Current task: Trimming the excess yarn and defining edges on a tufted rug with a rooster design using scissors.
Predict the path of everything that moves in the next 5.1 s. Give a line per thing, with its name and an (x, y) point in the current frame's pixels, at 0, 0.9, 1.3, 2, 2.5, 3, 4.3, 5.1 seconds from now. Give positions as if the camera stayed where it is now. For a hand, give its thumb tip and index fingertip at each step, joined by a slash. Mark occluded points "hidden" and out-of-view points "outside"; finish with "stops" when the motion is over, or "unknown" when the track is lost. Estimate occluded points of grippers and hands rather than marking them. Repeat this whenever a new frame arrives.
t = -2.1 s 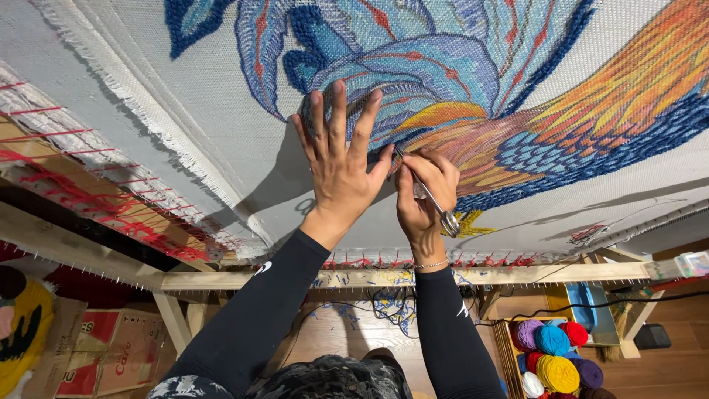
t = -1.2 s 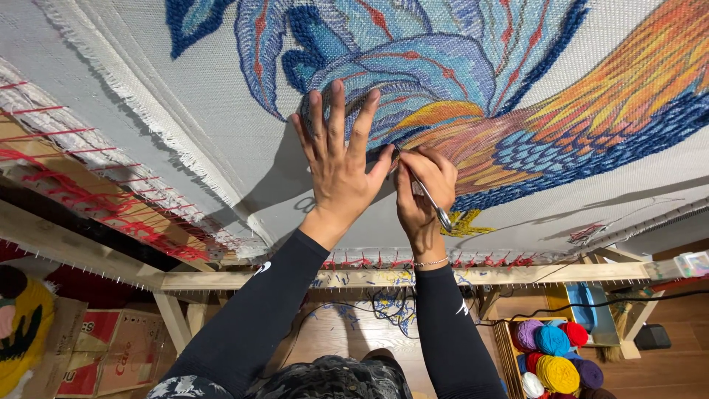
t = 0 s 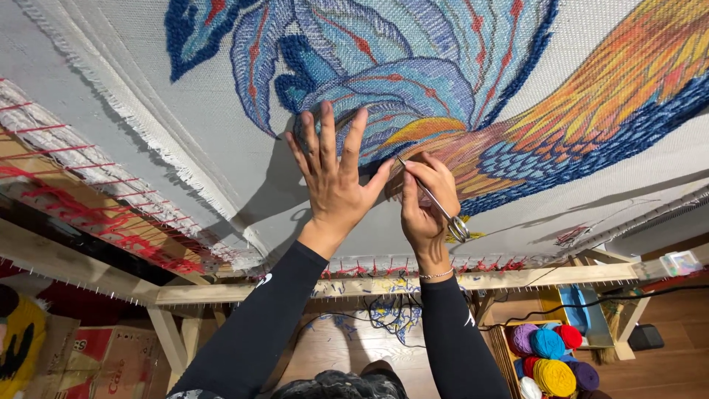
silver metal scissors: (434, 201) (433, 198) (428, 195) (430, 195) (433, 197) (433, 192) (401, 170) (425, 172)
left hand: (390, 160)/(361, 115) (391, 153)/(358, 105) (391, 152)/(359, 106) (392, 153)/(360, 107) (392, 154)/(357, 106) (393, 180)/(375, 135) (346, 175)/(306, 122) (337, 159)/(276, 101)
right hand: (407, 173)/(410, 165) (408, 172)/(410, 163) (403, 167)/(404, 158) (404, 168)/(406, 159) (405, 169)/(409, 160) (402, 166)/(405, 157) (351, 146)/(359, 128) (384, 152)/(368, 150)

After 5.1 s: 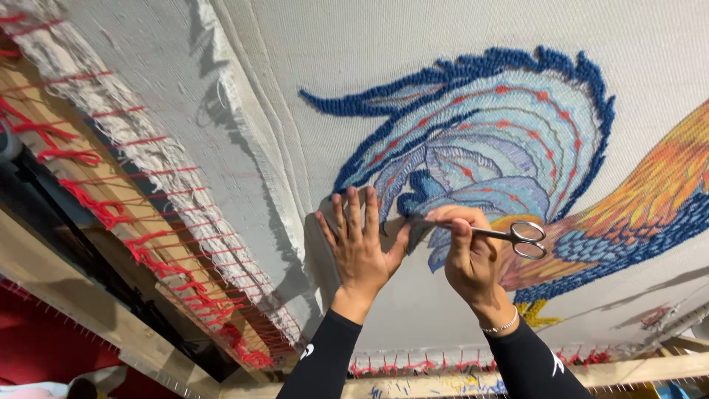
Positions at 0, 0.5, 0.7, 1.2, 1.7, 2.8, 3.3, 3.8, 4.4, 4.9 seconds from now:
silver metal scissors: (490, 233) (505, 229) (510, 219) (514, 182) (521, 187) (499, 193) (489, 199) (425, 174) (359, 141) (352, 149)
left hand: (408, 227)/(369, 189) (415, 218)/(368, 177) (424, 208)/(377, 158) (432, 184)/(400, 124) (401, 199)/(367, 147) (378, 185)/(324, 134) (352, 164)/(294, 109) (342, 155)/(283, 98) (348, 161)/(296, 109) (344, 162)/(301, 110)
right hand: (460, 221)/(443, 220) (464, 223)/(460, 216) (472, 215)/(469, 201) (480, 198)/(474, 190) (470, 175)/(477, 161) (454, 179)/(452, 165) (443, 182)/(438, 170) (382, 151)/(381, 145) (325, 117)/(319, 110) (317, 117)/(310, 112)

